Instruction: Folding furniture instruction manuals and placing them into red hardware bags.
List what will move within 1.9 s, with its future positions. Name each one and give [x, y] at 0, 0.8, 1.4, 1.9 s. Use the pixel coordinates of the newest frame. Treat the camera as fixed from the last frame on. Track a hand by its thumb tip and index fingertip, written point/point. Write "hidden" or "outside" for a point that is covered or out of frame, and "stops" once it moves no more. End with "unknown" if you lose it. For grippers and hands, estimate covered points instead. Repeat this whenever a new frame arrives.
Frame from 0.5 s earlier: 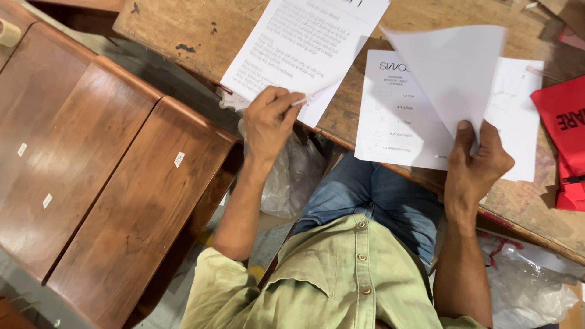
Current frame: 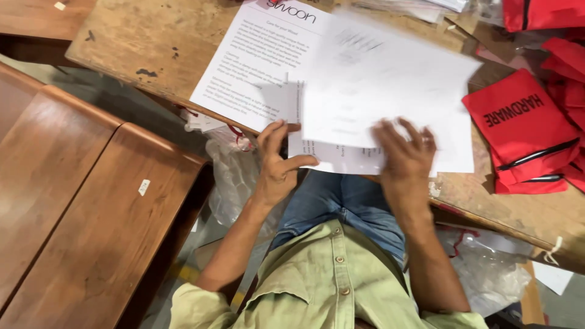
white assembly instruction sheet with diagrams: [384, 87] [362, 114] [377, 108] [434, 99]
left hand: [304, 165]/[316, 165] [279, 136]/[285, 122] [298, 139]/[299, 121] [321, 94]/[318, 77]
right hand: [395, 147]/[379, 128] [370, 163]/[357, 144] [385, 148]/[435, 113] [491, 101]/[504, 89]

